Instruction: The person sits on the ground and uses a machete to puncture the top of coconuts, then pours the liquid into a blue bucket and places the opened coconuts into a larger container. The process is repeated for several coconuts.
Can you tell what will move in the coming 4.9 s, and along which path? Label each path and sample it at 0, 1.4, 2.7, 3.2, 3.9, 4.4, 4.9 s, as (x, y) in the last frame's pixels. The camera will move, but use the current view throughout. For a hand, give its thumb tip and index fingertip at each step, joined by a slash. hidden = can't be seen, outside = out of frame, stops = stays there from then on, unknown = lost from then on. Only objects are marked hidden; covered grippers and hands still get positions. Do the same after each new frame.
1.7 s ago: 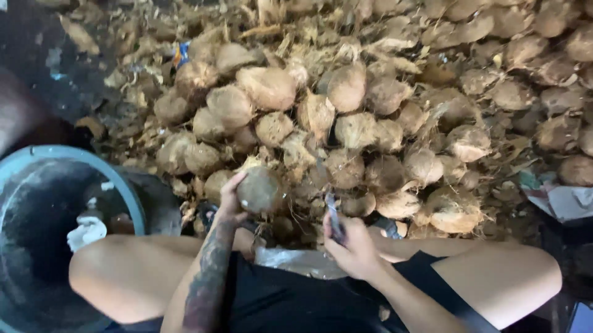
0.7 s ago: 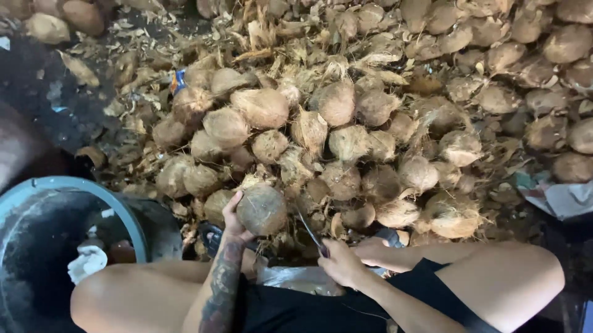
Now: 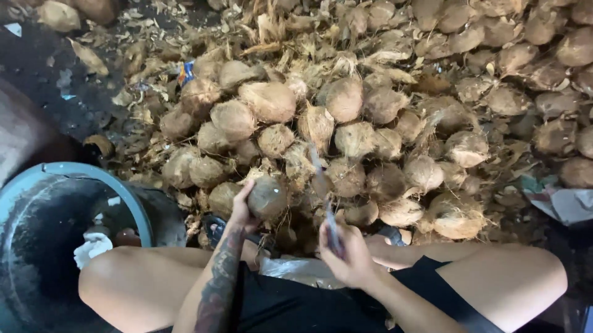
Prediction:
machete: (325, 203) (300, 205) outside outside outside outside outside
dark smooth coconut: (267, 198) (244, 179) outside outside outside outside outside
left hand: (251, 180)/(266, 180) (215, 167)/(241, 161) outside outside outside stops
right hand: (323, 246)/(324, 247) (304, 264)/(307, 256) outside outside outside outside outside

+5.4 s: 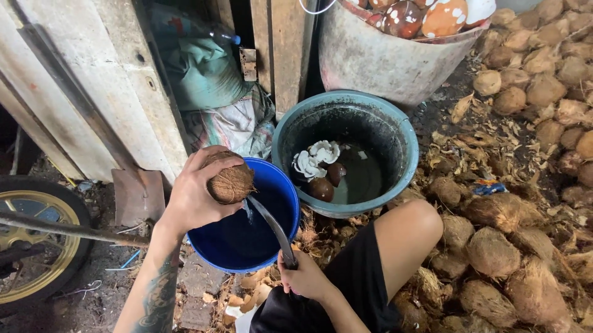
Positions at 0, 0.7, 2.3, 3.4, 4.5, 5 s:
machete: (275, 230) (274, 232) outside outside outside outside
dark smooth coconut: (230, 180) (227, 184) (479, 273) (431, 322) (431, 312) (421, 314)
left hand: (242, 205)/(241, 162) (238, 209)/(240, 165) (488, 243)/(498, 268) (452, 304)/(446, 317) (446, 297)/(449, 313) (440, 299)/(436, 308)
right hand: (284, 274)/(285, 274) (285, 274)/(286, 275) outside outside outside outside

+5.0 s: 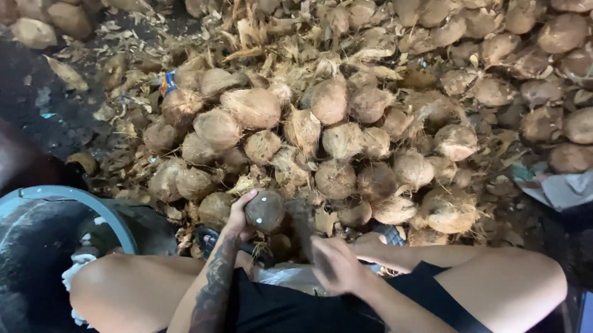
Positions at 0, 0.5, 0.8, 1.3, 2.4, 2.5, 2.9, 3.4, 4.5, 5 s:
machete: (308, 236) (383, 277) (302, 228) (369, 278) (380, 235) (379, 278) (307, 217) (322, 237) (296, 242) (308, 242)
left hand: (252, 192)/(262, 194) (249, 189)/(257, 192) (245, 193)/(260, 192) (242, 186)/(258, 189) (250, 189)/(266, 191) (255, 187)/(266, 191) (249, 195)/(264, 192) (234, 193)/(261, 186) (248, 198)/(259, 190) (245, 194)/(261, 194)
right hand: (334, 269)/(337, 270) (316, 262)/(320, 267) (307, 269)/(308, 267) (309, 271)/(315, 269) (324, 260)/(347, 225) (317, 263)/(316, 265) (306, 275)/(308, 265) (323, 264)/(321, 264) (310, 274)/(312, 274) (317, 272)/(319, 271)

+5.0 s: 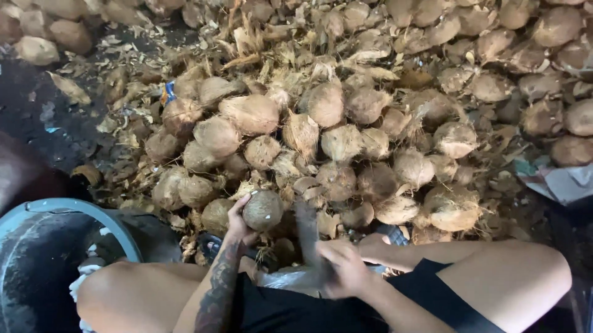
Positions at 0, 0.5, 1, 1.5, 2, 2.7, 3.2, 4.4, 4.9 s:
machete: (309, 239) (290, 242) (298, 238) (367, 144) (383, 141) hidden hidden (378, 147) (380, 158)
dark smooth coconut: (262, 210) (264, 214) (265, 215) (273, 218) (258, 195) (45, 273) (155, 265) hidden hidden
left hand: (246, 194)/(263, 193) (253, 194)/(266, 200) (252, 200)/(270, 199) (265, 200)/(275, 206) (235, 179)/(251, 179) (17, 311)/(51, 293) (123, 310)/(124, 311) (219, 200)/(210, 200) (217, 201)/(198, 204)
right hand: (318, 267)/(320, 266) (321, 270)/(321, 263) (326, 267)/(317, 257) (355, 176)/(361, 172) (335, 159)/(347, 153) (58, 298)/(33, 262) (160, 264)/(152, 260) (371, 165)/(390, 165) (374, 169)/(384, 167)

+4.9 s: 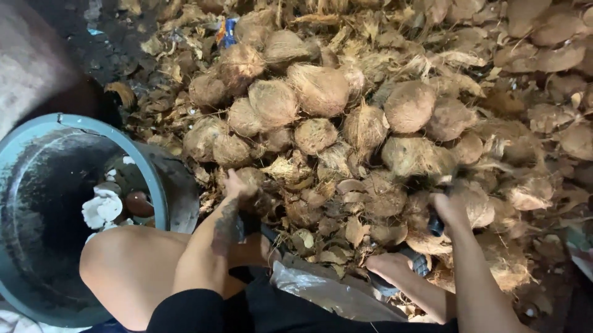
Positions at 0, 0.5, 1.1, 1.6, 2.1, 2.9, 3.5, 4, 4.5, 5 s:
machete: (439, 192) (495, 202) (445, 316) outside (435, 199) (473, 208) stops
hairy brown coconut: (252, 188) (263, 158) (299, 203) (293, 196) (296, 198) (332, 218) (332, 232) (344, 254) (365, 298) (347, 261)
tuft of coconut husk fibres: hidden hidden hidden hidden hidden hidden (515, 228) (471, 234) (421, 240) (447, 243)
left hand: (247, 175)/(227, 171) (242, 158)/(251, 149) (278, 180)/(281, 177) (274, 175)/(281, 168) (258, 175)/(281, 174) (317, 187)/(327, 197) (314, 187)/(336, 192) (344, 200)/(355, 217) (363, 273)/(373, 243) (349, 215)/(354, 201)
right hand: (428, 202)/(437, 202) (449, 223)/(459, 223) (374, 305)/(359, 295) (368, 303)/(366, 305) (410, 244)/(416, 238) (380, 201)/(370, 189) (562, 203)/(522, 208) (358, 210)/(349, 236) (467, 188)/(428, 219) (352, 217)/(345, 220)

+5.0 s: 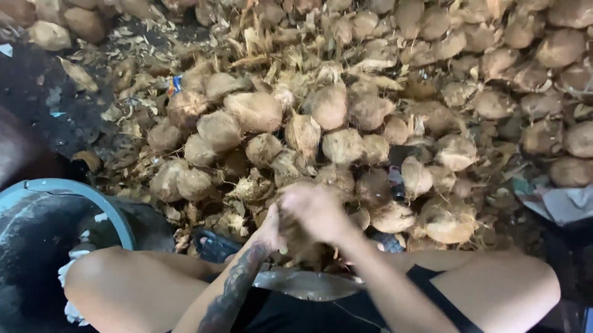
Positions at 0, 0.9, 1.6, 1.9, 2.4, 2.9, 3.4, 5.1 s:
machete: (397, 167) (397, 167) (397, 167) (397, 167) (424, 159) (465, 248) (386, 259) (304, 246)
hairy brown coconut: (298, 231) (291, 225) (260, 205) (244, 194) (254, 198) stops
tuft of coconut husk fibres: (357, 183) (395, 181) (422, 108) hidden hidden hidden hidden hidden
left hand: (297, 196)/(303, 188) (279, 214)/(283, 215) (239, 192)/(255, 189) (214, 183)/(242, 179) (223, 184)/(251, 183) (236, 189)/(257, 188) (242, 192)/(254, 191) (230, 193)/(248, 183)
right hand: (297, 196)/(293, 200) (418, 145)/(390, 163) (429, 126)/(427, 126) (391, 148)/(402, 155) (406, 168)/(409, 171) (325, 260)/(317, 264) (302, 269)/(305, 281) (306, 270)/(309, 278)

